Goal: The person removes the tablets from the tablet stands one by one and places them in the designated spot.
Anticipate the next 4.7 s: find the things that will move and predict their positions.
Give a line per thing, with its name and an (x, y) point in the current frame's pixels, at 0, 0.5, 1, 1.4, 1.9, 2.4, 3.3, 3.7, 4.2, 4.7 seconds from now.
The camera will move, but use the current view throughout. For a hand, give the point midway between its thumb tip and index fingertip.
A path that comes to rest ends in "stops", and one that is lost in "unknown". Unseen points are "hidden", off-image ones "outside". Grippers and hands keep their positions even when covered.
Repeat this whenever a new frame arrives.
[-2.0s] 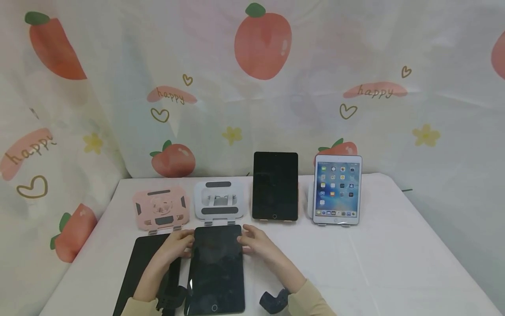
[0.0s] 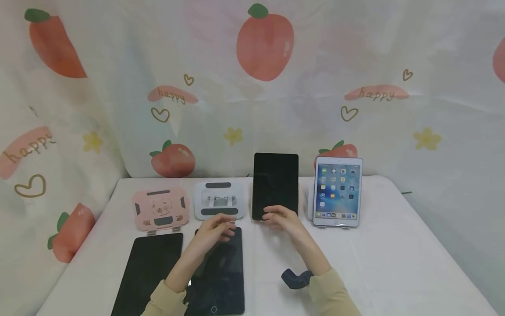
left hand: (242, 220) (255, 212) (260, 202) (262, 192) (262, 181) (261, 171) (262, 166) stops
right hand: (276, 212) (290, 203) (300, 195) (304, 188) (307, 179) (310, 170) (308, 164) stops

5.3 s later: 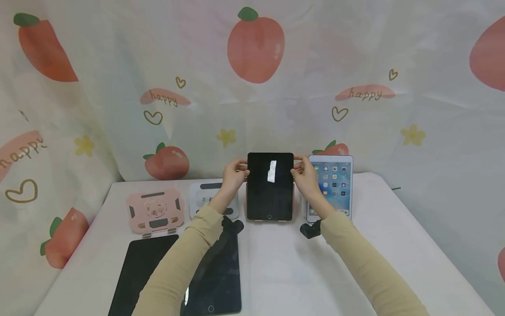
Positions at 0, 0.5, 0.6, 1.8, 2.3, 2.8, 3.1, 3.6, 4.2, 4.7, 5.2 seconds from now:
black tablet: (270, 186) (271, 187) (272, 187) (275, 200) (277, 217) (279, 233) (280, 240) (279, 249) (278, 254) (278, 257) (278, 259)
left hand: (258, 167) (259, 167) (259, 167) (259, 180) (261, 195) (263, 209) (262, 215) (261, 223) (261, 227) (261, 231) (260, 232)
right hand: (301, 163) (303, 163) (304, 163) (311, 176) (313, 189) (313, 203) (313, 208) (311, 216) (309, 220) (307, 225) (305, 228)

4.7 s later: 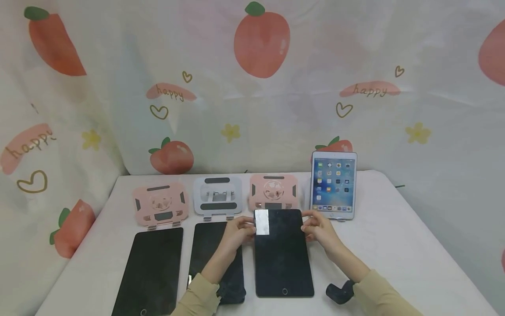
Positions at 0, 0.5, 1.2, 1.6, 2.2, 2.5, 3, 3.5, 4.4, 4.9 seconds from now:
left hand: (264, 226) (263, 226) (262, 227) (262, 230) (263, 232) (262, 231) (263, 232) (278, 229) (306, 214) (311, 199)
right hand: (310, 220) (308, 224) (310, 226) (310, 229) (308, 230) (308, 231) (310, 232) (319, 238) (353, 210) (363, 191)

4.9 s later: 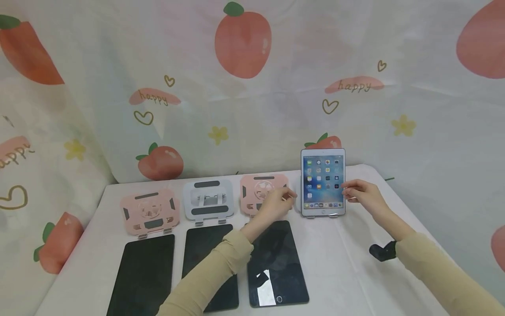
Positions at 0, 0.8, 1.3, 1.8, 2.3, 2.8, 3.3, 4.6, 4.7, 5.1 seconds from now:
white tablet with app icons on screen: (324, 183) (324, 183) (324, 183) (323, 183) (323, 182) (325, 182) (326, 183) (331, 198) (332, 200) (337, 213)
left hand: (302, 198) (306, 174) (307, 161) (309, 158) (309, 159) (311, 161) (312, 162) (316, 177) (317, 178) (321, 190)
right hand: (352, 187) (360, 158) (356, 155) (354, 155) (352, 156) (355, 157) (358, 159) (365, 173) (365, 174) (370, 185)

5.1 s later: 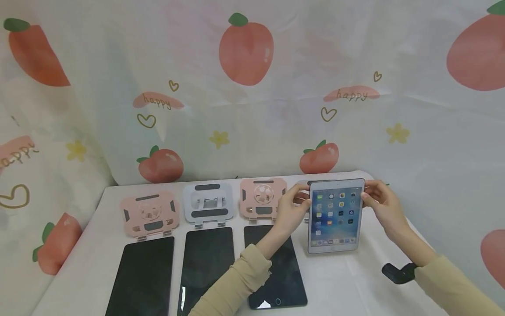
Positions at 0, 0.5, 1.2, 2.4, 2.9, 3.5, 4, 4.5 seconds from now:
white tablet with app icons on screen: (335, 216) (342, 233) (344, 253) (341, 259) (341, 261) stops
left hand: (320, 193) (323, 207) (321, 223) (315, 229) stops
right hand: (367, 189) (372, 201) (367, 217) (360, 225) (360, 228) (358, 229) stops

